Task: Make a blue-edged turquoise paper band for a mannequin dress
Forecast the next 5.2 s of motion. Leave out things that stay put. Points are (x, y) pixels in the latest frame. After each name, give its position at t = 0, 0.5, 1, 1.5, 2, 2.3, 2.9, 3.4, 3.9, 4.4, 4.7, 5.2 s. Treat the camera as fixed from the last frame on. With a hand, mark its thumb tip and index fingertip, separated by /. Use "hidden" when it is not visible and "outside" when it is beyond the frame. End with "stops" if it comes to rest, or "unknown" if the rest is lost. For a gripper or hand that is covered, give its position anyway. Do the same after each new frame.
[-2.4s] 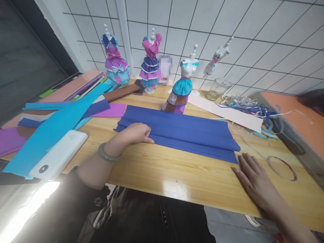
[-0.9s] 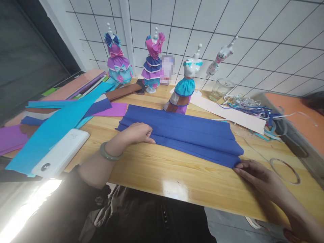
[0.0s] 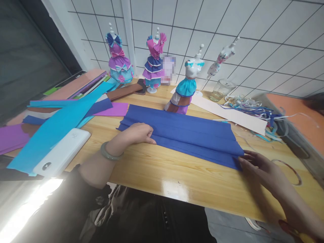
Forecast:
large dark blue paper sheet: (181, 135) (184, 136) (190, 137) (193, 136) (194, 137) (192, 136) stops
left hand: (156, 144)/(147, 138) (158, 147)/(150, 141) (161, 152)/(162, 149) (157, 152)/(161, 148) (137, 148)/(141, 148) (132, 146)/(134, 147) (131, 147)/(134, 142) (129, 148)/(135, 140) (129, 148)/(133, 138) (127, 148)/(133, 138) (130, 147)/(135, 137) (138, 150)/(138, 147)
right hand: (240, 159)/(240, 153) (233, 147)/(236, 142) (238, 142)/(242, 137) (169, 150)/(165, 150) (169, 150)/(167, 151) (170, 151)/(167, 151) (169, 151)/(168, 151) (170, 151)/(168, 151) (172, 156)/(159, 151) (163, 156)/(156, 151) (163, 157)/(152, 150) (162, 156)/(147, 150)

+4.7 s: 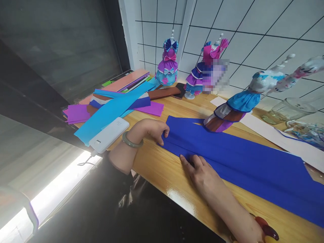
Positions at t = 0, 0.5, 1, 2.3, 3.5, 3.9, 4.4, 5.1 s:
large dark blue paper sheet: (237, 159) (237, 158) (237, 159) (234, 156) (230, 156) (230, 155) (238, 162) (236, 163)
left hand: (162, 146)/(166, 139) (169, 152)/(168, 149) (163, 150)/(163, 148) (161, 145)/(164, 143) (170, 142)/(180, 144) (172, 143)/(179, 144) (182, 161)/(183, 155) (183, 164)/(179, 160)
right hand: (193, 169)/(182, 157) (192, 167)/(176, 154) (191, 165)/(172, 154) (190, 161)/(168, 151) (162, 158)/(160, 146) (163, 154)/(158, 144) (204, 188)/(197, 174) (203, 189)/(206, 175)

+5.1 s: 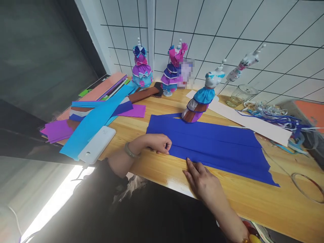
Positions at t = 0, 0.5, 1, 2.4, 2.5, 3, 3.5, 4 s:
large dark blue paper sheet: (208, 144) (206, 143) (207, 144) (201, 142) (202, 141) (203, 146) (198, 145) (198, 145)
mannequin in turquoise and brown dress: (204, 97) (204, 97) (204, 97) (204, 97) (204, 97) (205, 97) (195, 82) (189, 85)
left hand: (168, 155)/(166, 153) (185, 160)/(182, 155) (188, 187)/(190, 163) (165, 154)/(165, 144) (169, 143)/(168, 131) (217, 90)/(211, 80) (209, 70)/(204, 65) (199, 75)/(196, 62)
right hand: (187, 171)/(188, 160) (194, 174)/(196, 163) (195, 175)/(196, 163) (205, 130)/(202, 127) (206, 131)/(202, 130) (202, 133)/(200, 131) (201, 133)/(199, 130) (203, 132)/(203, 134)

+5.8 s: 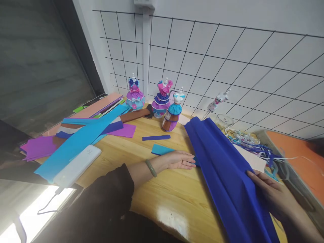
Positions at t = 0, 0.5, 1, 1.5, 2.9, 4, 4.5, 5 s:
large dark blue paper sheet: (228, 179) (213, 154) (198, 151) (197, 156) (207, 145) (215, 148) (215, 148) (205, 153)
left hand: (195, 157)/(194, 159) (194, 153)/(196, 157) (181, 139)/(190, 144) (183, 149)/(185, 147) (204, 146)/(209, 147) (211, 143)/(217, 143) (209, 145)/(214, 147) (194, 150)/(197, 153)
right hand: (246, 172)/(243, 172) (227, 145)/(224, 145) (210, 136)/(208, 138) (208, 148)/(211, 143) (202, 183)/(203, 172) unknown

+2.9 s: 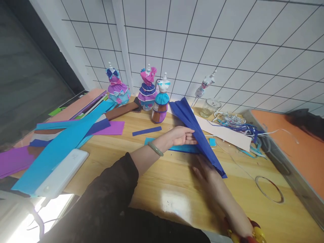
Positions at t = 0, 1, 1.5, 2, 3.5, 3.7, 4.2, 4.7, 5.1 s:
large dark blue paper sheet: (196, 132) (205, 133) (204, 133) (195, 139) (189, 141) stops
small thread snips: hidden hidden hidden hidden (188, 199) (187, 198) (222, 169) (189, 165) (194, 174)
short turquoise paper band: (177, 147) (177, 147) (165, 145) (153, 144) stops
tiny turquoise paper scrap: hidden hidden hidden hidden (186, 187) (185, 186) (181, 176) (178, 167) (176, 160)
left hand: (193, 133)/(199, 133) (200, 129)/(205, 128) (198, 131)/(203, 132) (185, 138)/(188, 140) (181, 170)/(175, 167) (180, 174)/(175, 166) (182, 169)/(172, 168) (183, 163)/(182, 165) (172, 162)/(172, 164)

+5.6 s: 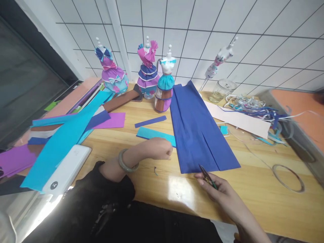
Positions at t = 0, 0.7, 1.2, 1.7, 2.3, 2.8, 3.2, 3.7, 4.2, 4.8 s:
small thread snips: (208, 178) (178, 177) (178, 177) (194, 175) (199, 187) (200, 185) (197, 186) (196, 184) stops
left hand: (167, 157)/(169, 161) (174, 149)/(168, 152) (175, 150)/(168, 155) (191, 158)/(184, 164) (194, 155)/(185, 151) (196, 161)/(193, 149) (197, 163)/(192, 154) (194, 167)/(192, 159) stops
right hand: (197, 179)/(194, 178) (184, 178)/(181, 175) (186, 178)/(182, 174) (193, 176)/(190, 172) (201, 179)/(190, 187) (203, 177)/(190, 183) (198, 176)/(186, 179) (199, 175)/(186, 176) (199, 173)/(192, 196) (198, 172)/(188, 181)

